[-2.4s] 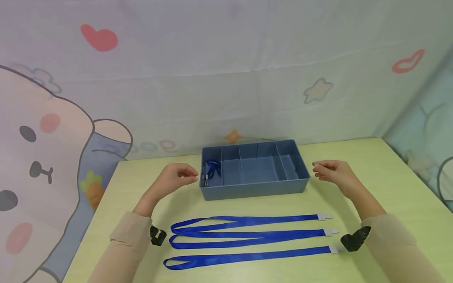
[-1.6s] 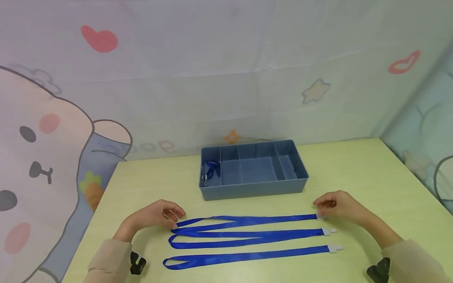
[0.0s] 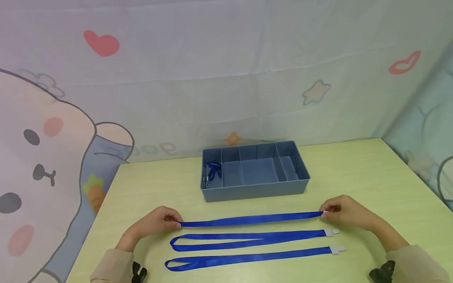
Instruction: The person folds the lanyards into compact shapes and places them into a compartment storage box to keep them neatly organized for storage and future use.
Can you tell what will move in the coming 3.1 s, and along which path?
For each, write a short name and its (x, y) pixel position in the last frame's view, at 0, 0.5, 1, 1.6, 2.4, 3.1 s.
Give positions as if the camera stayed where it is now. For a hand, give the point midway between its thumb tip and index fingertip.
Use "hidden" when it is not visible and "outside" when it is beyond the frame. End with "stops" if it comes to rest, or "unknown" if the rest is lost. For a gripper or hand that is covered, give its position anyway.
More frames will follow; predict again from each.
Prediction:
blue lanyard with white clip: (252, 219) (254, 211) (256, 206) (262, 201) (264, 202) (263, 211)
left hand: (183, 220) (181, 215) (180, 207) (180, 202) (187, 196) (216, 191)
right hand: (313, 211) (320, 203) (325, 198) (335, 191) (336, 182) (307, 179)

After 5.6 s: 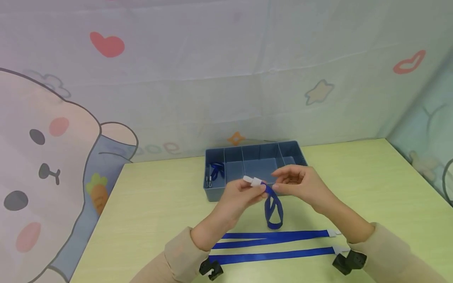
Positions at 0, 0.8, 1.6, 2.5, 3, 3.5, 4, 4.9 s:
blue lanyard with white clip: (271, 203) (264, 191) (271, 196) (267, 185) (266, 186) (267, 188) (267, 188) (267, 192)
left hand: (261, 183) (241, 174) (234, 181) (229, 182) (229, 183) (231, 186) (233, 184) (243, 184)
right hand: (268, 181) (287, 210) (308, 207) (304, 182) (300, 179) (302, 185) (302, 184) (290, 183)

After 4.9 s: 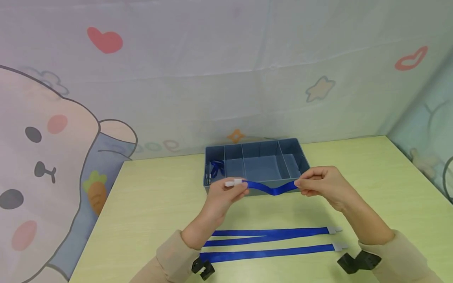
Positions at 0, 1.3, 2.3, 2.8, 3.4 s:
left hand: (243, 182) (263, 184) (264, 184) (259, 184) (255, 188)
right hand: (290, 181) (269, 183) (264, 183) (278, 182) (284, 190)

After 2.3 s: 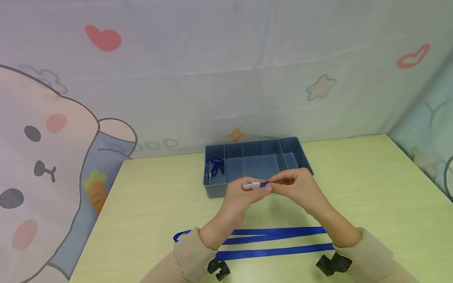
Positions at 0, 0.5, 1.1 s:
left hand: (264, 184) (259, 184) (255, 187)
right hand: (264, 182) (278, 181) (284, 189)

